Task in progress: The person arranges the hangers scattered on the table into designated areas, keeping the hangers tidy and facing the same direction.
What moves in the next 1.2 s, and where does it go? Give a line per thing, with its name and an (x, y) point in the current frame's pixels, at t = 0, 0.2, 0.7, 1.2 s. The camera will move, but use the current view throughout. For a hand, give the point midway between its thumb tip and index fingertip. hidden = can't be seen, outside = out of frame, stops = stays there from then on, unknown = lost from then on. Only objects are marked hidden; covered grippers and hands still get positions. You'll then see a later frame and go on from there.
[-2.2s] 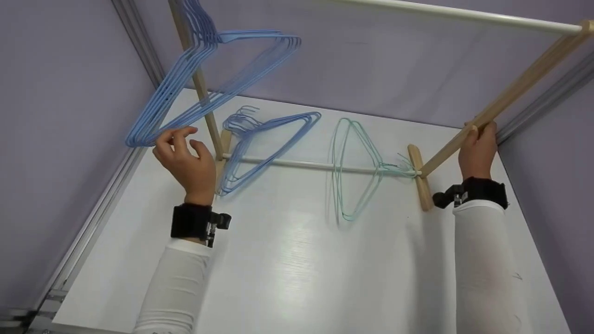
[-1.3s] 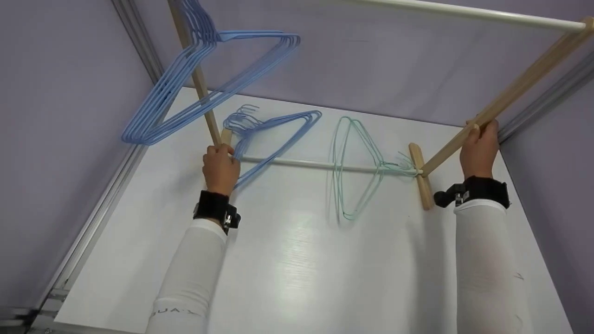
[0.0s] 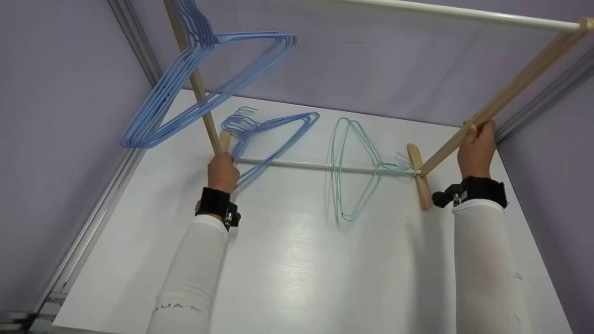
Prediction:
left hand: (235, 163) (234, 161) (246, 159) (255, 149)

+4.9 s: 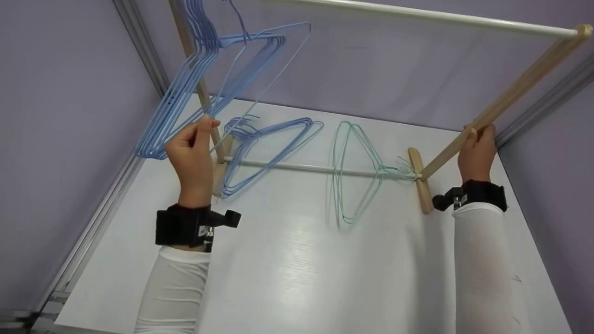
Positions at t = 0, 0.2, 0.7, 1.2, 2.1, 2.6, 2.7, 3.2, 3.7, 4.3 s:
light blue wire hanger: (252, 71) (246, 74) (236, 77) (230, 79) (221, 81) (220, 82) (220, 83) hidden hidden hidden
left hand: (216, 120) (211, 119) (204, 121) (199, 123) (188, 120) (176, 124) (175, 125) (181, 130) (216, 141) (232, 159)

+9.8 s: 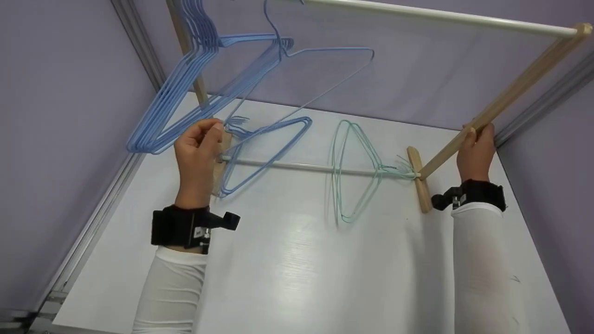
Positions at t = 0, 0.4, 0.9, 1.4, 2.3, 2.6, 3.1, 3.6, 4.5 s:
light blue wire hanger: (284, 83) (272, 73) (255, 70) (242, 73) (229, 77) (228, 78) (230, 77) (224, 79) hidden
left hand: (224, 124) (215, 121) (208, 117) (197, 119) (183, 126) (180, 128) (181, 134) (198, 146) (226, 170)

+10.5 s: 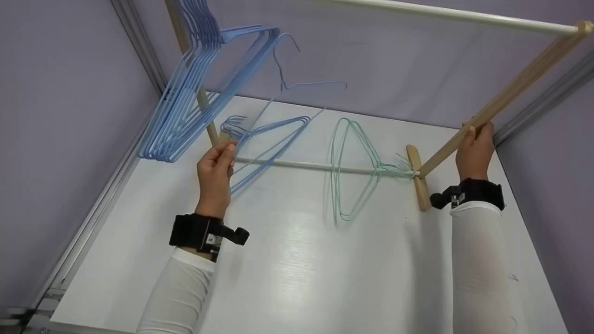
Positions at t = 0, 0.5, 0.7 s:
light blue wire hanger: (282, 112) (292, 90) (285, 79)
left hand: (237, 144) (232, 137) (227, 132)

